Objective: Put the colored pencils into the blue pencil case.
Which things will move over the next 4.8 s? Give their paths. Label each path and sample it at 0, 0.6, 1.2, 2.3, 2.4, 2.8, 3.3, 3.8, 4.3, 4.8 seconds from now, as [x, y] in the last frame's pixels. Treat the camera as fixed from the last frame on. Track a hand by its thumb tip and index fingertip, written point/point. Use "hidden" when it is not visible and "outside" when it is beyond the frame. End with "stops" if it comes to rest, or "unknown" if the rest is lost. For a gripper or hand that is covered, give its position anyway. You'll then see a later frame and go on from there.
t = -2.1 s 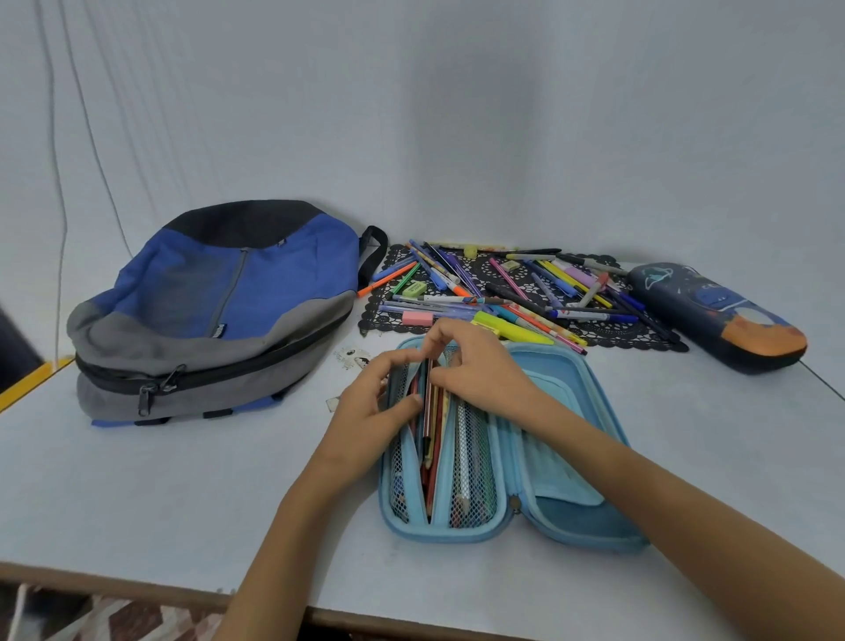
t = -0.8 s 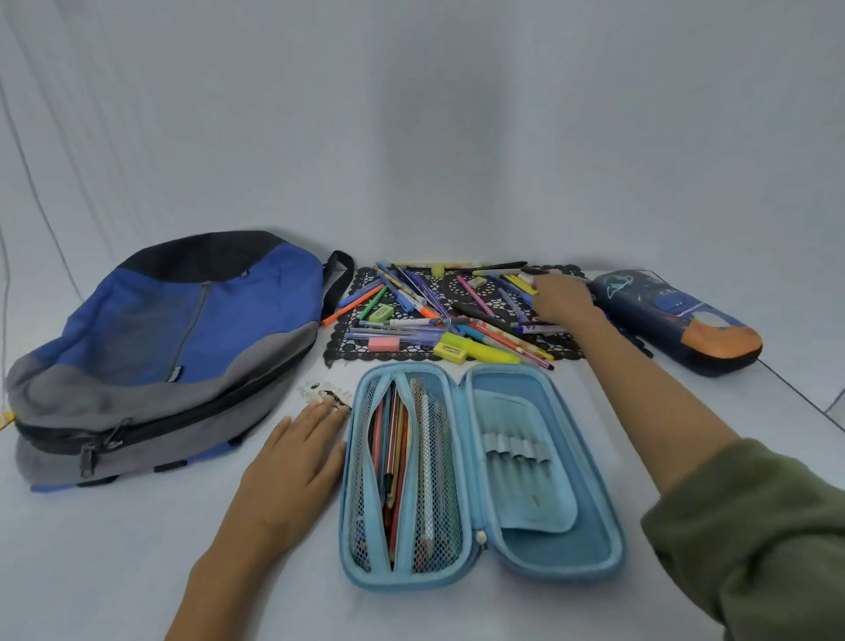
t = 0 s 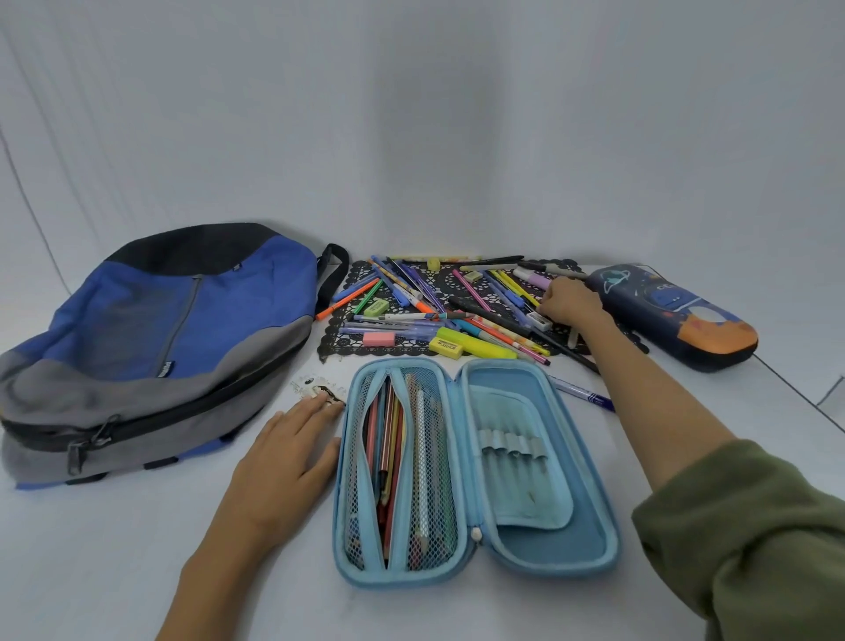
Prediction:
bunch of colored pencils: [520, 289] [549, 291] [552, 317] [535, 284] [524, 274] [462, 244] [421, 249] [420, 255] [409, 222] [366, 253]
left hand: [337, 438]/[343, 393] [337, 438]/[341, 394] [337, 438]/[342, 395] [331, 442]/[341, 382] [339, 439]/[341, 378] [336, 405]/[340, 361] [343, 394]/[345, 356] [343, 398]/[343, 356] stops
right hand: [545, 307]/[545, 308] [544, 301]/[553, 303] [549, 320]/[556, 308] [531, 284]/[542, 287] [523, 276]/[532, 286] [482, 252]/[495, 257] [456, 255]/[450, 248] [453, 262]/[455, 246] [433, 228]/[443, 226] [403, 271]/[406, 269]

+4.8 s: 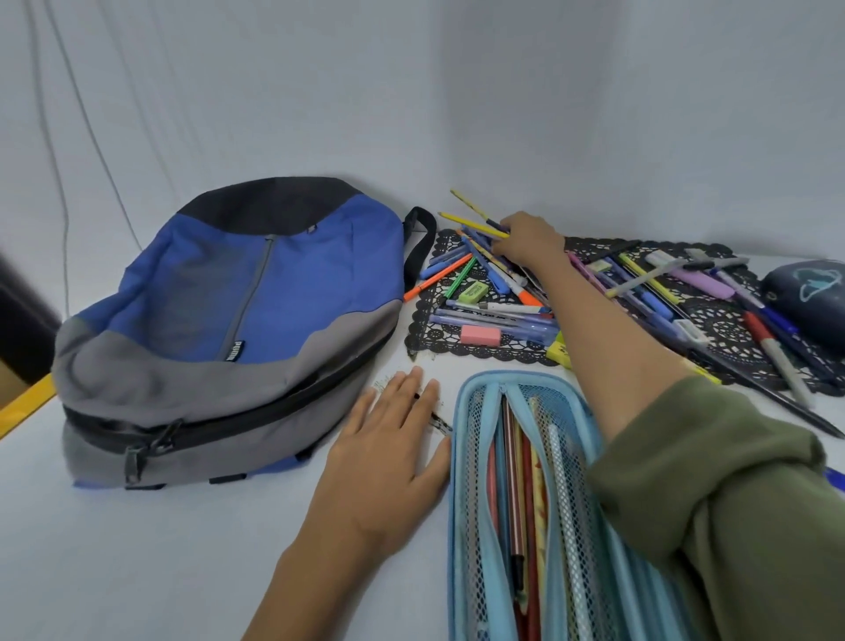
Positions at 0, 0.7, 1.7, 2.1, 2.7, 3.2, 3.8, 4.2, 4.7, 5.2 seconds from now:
bunch of colored pencils: [502, 231] [527, 232] [505, 237] [580, 187] [639, 263] [589, 247] [570, 268] [597, 296] [581, 310] [595, 334]
left hand: [448, 434]/[439, 360] [447, 433]/[440, 360] [450, 437]/[439, 368] [453, 450]/[440, 375] [436, 421]/[437, 388] [504, 367]/[537, 356] [521, 355]/[558, 345] [550, 378]/[590, 371] [533, 373]/[593, 371] [498, 441]/[467, 423]
right hand: [503, 248]/[511, 246] [516, 246]/[538, 247] [499, 245]/[518, 249] [557, 192]/[560, 204] [591, 240]/[569, 243] [537, 201]/[538, 246] [498, 312]/[504, 297] [534, 250]/[551, 326] [516, 262]/[542, 327] [559, 254]/[595, 304]

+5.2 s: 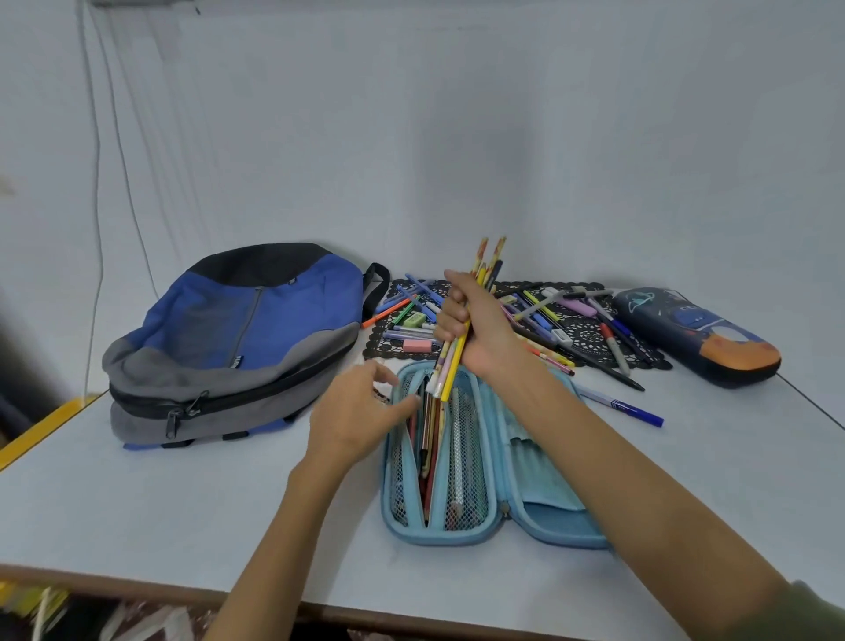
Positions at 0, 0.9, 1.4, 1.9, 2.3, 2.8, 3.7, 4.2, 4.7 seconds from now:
bunch of colored pencils: [465, 320] [422, 397] [425, 421] stops
left hand: [416, 394]/[398, 386] [401, 387]/[400, 408] [408, 393]/[408, 411] [425, 395]/[409, 406] [419, 390]/[410, 404] [402, 385]/[406, 396] [426, 395]/[409, 374] [424, 391]/[416, 366] [423, 390]/[425, 363]
right hand: [442, 277]/[460, 301] [403, 362]/[419, 378] [420, 339]/[424, 322] [409, 359]/[406, 334] [410, 373]/[405, 350] [413, 382]/[407, 350] [417, 362]/[420, 335] [415, 373]/[422, 358] [423, 369]/[427, 364]

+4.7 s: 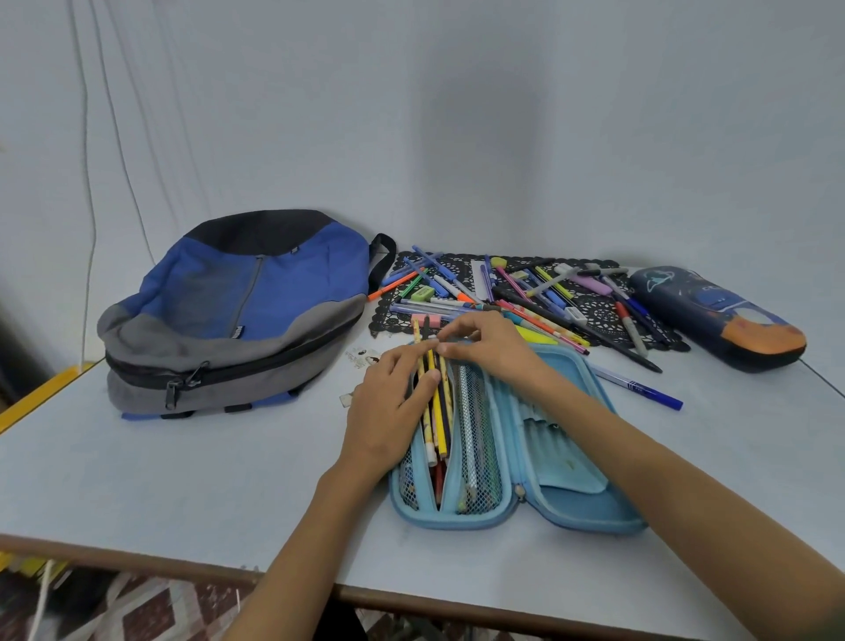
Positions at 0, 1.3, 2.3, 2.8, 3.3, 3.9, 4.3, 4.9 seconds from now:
left hand: [436, 366]/[437, 339] [439, 381]/[440, 363] [446, 389]/[449, 374] [437, 379]/[432, 339] [453, 379]/[425, 327] [466, 398]/[426, 334] [441, 398]/[426, 339] [446, 399]/[424, 332]
right hand: [434, 345]/[438, 340] [438, 348]/[437, 336] [449, 344]/[432, 336] [445, 347]/[432, 337] [441, 369]/[427, 324] [428, 358]/[431, 347] [441, 360]/[434, 346] [437, 359]/[427, 308]

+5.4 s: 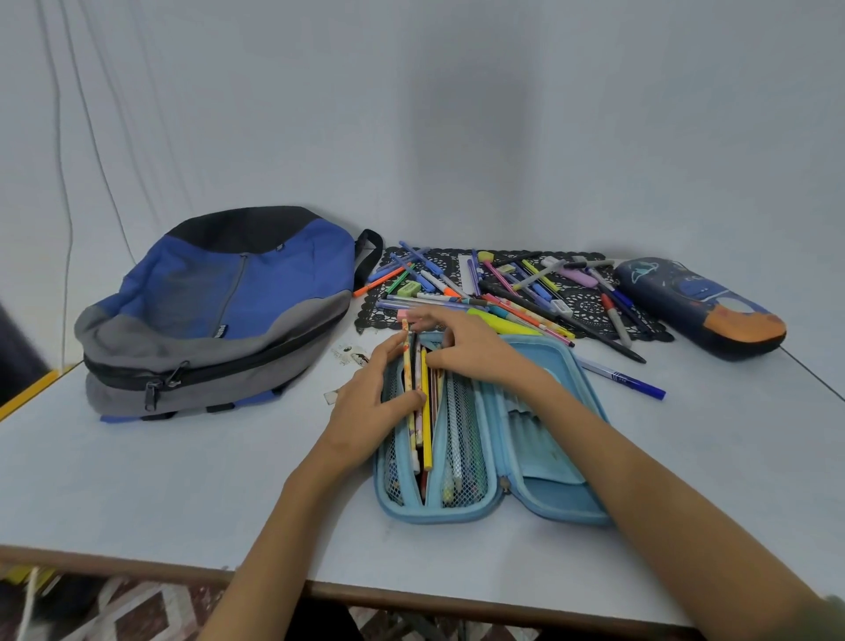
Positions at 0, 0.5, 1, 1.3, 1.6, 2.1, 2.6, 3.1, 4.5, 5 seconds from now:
left hand: [428, 393]/[409, 330] [430, 387]/[413, 337] [439, 389]/[422, 343] [434, 396]/[418, 342] [434, 388]/[418, 340] [421, 382]/[418, 342] [425, 381]/[431, 347] [422, 379]/[434, 345] [427, 400]/[423, 370] [426, 397]/[424, 369]
right hand: [426, 357]/[405, 313] [429, 362]/[407, 327] [425, 354]/[418, 321] [427, 356]/[424, 327] [435, 380]/[435, 382] [441, 410]/[430, 400] [430, 451]/[439, 431] [432, 431]/[435, 422] [453, 382]/[442, 385] [447, 377]/[436, 383]

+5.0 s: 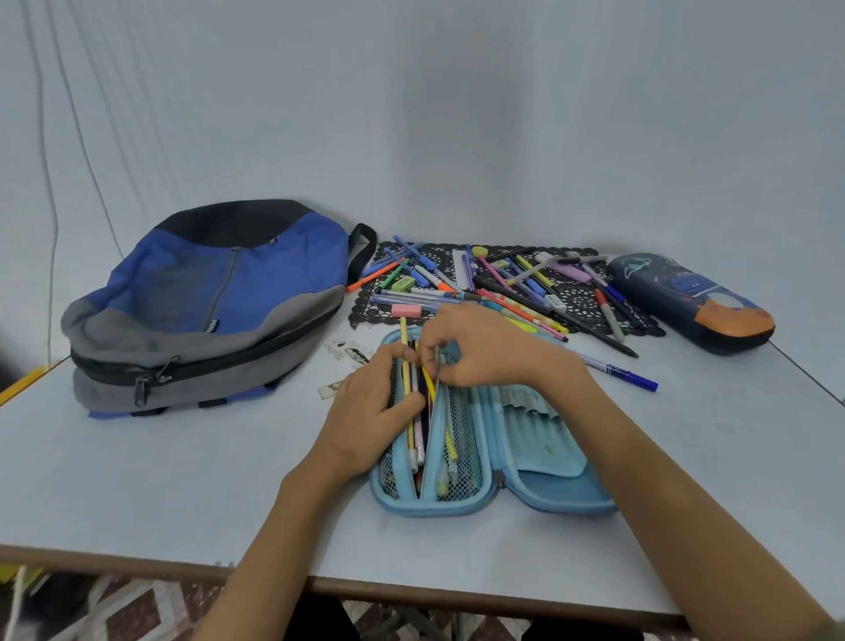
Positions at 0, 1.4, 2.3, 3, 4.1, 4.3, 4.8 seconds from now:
bunch of colored pencils: [419, 399] [420, 402] [419, 408] [416, 409] [418, 410] [418, 412] [418, 426]
left hand: [421, 392]/[419, 364] [402, 374]/[398, 351] [399, 334]/[399, 344] [399, 329]/[405, 334] [420, 381]/[420, 332] [418, 399]/[427, 338] [432, 412]/[435, 343]
right hand: [442, 372]/[431, 378] [435, 365]/[427, 366] [406, 351]/[407, 317] [399, 365]/[404, 312] [418, 390]/[426, 392] [434, 427]/[428, 420] [423, 423]/[419, 423]

